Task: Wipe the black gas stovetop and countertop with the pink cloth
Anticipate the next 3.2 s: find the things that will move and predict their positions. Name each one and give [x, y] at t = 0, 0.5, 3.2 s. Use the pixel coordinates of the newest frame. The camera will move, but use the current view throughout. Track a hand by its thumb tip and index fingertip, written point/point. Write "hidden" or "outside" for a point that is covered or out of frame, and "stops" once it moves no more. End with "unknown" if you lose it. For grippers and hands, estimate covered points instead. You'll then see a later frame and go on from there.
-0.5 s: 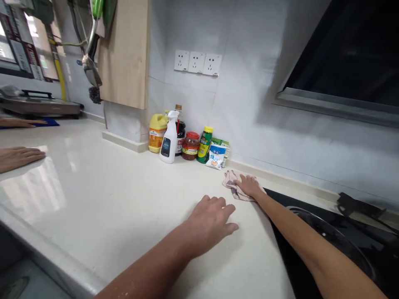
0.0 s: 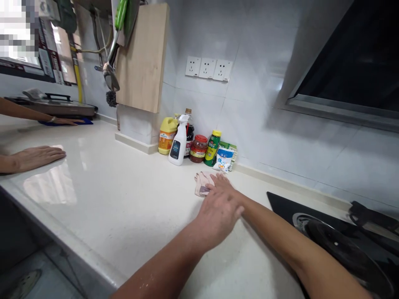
pink cloth: [222, 202] [179, 224] [397, 288]
left hand: [239, 207]/[236, 209] [204, 178]/[204, 178] [217, 208]/[216, 202]

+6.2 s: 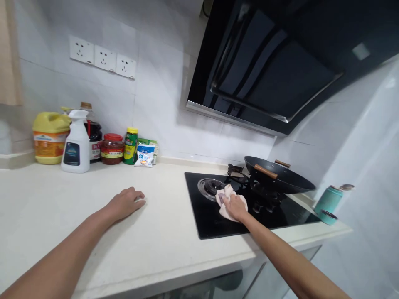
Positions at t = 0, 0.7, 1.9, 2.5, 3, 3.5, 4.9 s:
pink cloth: [230, 203] [188, 192] [200, 183] [215, 183] [227, 183] [226, 180] [204, 205]
right hand: [220, 201]/[225, 199] [186, 191]/[190, 186] [197, 184]/[203, 179] unknown

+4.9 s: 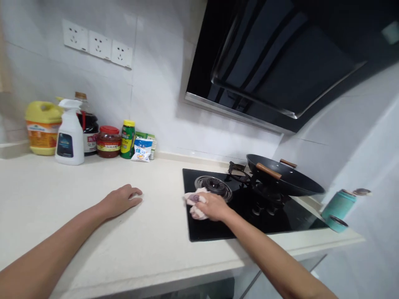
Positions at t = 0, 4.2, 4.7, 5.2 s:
pink cloth: [198, 204] [292, 218] [275, 203] [249, 213]
right hand: [197, 205]/[194, 198] [286, 207]/[283, 209] [259, 193]/[258, 194] unknown

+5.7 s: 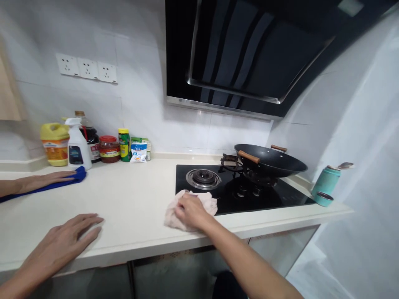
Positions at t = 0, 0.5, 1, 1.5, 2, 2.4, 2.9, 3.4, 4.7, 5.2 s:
pink cloth: [189, 210] [235, 204] [206, 218] [211, 218] [256, 214] [233, 221] [145, 226] [172, 207] [170, 169] [113, 183]
left hand: [99, 226]/[104, 223] [152, 230]/[156, 221] [232, 230]/[226, 197] [222, 236]/[214, 209] [273, 238]/[264, 214] [231, 242]/[236, 221] [139, 243]/[146, 219] [179, 211]/[178, 195] [174, 169]/[173, 165] [119, 179]/[110, 176]
right hand: [178, 208]/[179, 209] [231, 204]/[231, 200] [235, 198]/[228, 197] [262, 202]/[260, 202] [266, 201]/[263, 202] [264, 201]/[261, 203] [263, 203]/[261, 205] [259, 205]/[257, 208] unknown

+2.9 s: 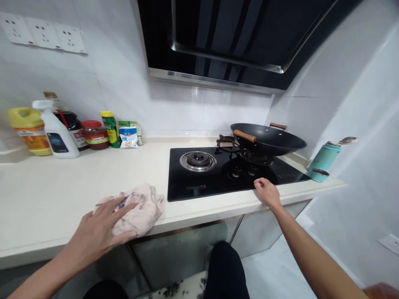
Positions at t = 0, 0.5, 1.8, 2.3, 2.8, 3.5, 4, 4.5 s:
pink cloth: [136, 211] [163, 192] [162, 153] [101, 171] [66, 215] [122, 190] [144, 165] [157, 155]
left hand: [131, 227]/[136, 204] [170, 195]/[170, 179] [166, 153]/[165, 149] [106, 166]/[97, 164] [79, 212]/[70, 201] [131, 187]/[124, 179] [153, 162]/[145, 159] [167, 152]/[160, 150]

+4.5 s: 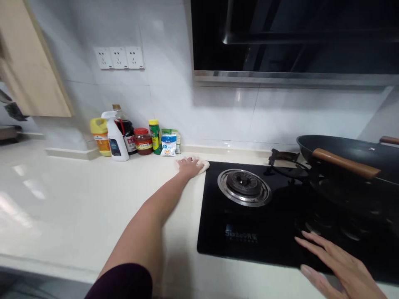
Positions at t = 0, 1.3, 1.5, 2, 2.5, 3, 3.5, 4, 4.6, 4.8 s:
pink cloth: [193, 165] [76, 259] [72, 258] [115, 271] outside outside [136, 283] [118, 273] outside outside
left hand: [204, 164]/[197, 160] [41, 285]/[74, 239] [45, 285]/[67, 241] [99, 290]/[110, 253] outside/[249, 282] outside [106, 282]/[124, 255] [94, 280]/[108, 248] [257, 294]/[267, 280] outside/[278, 290]
right hand: [306, 273]/[298, 240] [307, 266]/[297, 240] [308, 267]/[298, 241] [306, 263]/[297, 240] [305, 263]/[297, 242] [310, 259]/[295, 242] [310, 257]/[294, 240] [309, 260]/[295, 242] outside outside

